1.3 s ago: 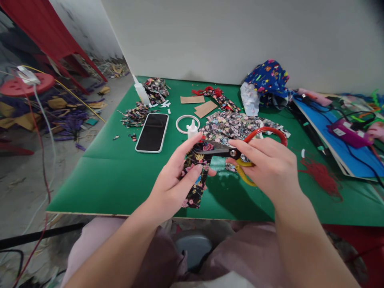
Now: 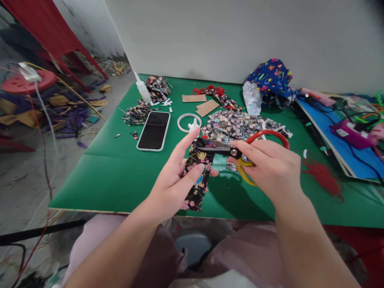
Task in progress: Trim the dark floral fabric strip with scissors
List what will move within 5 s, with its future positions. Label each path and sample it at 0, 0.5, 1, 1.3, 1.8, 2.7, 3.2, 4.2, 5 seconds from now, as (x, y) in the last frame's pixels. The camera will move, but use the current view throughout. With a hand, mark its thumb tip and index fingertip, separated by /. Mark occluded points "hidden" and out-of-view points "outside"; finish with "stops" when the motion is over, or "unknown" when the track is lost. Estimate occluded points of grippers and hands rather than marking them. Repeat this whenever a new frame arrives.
left hand: (203, 165)/(197, 129) (203, 165)/(195, 129) (203, 165)/(195, 131) (203, 165)/(196, 132) (204, 164)/(199, 138) (203, 172)/(191, 129) (199, 169)/(196, 132) (205, 170)/(203, 133) (204, 171)/(203, 133)
right hand: (236, 156)/(235, 143) (245, 155)/(236, 143) (247, 154)/(236, 145) (248, 155)/(236, 146) (231, 161)/(232, 144) (231, 160)/(234, 146) (229, 162)/(232, 147) (230, 160)/(231, 148) (235, 158)/(231, 149)

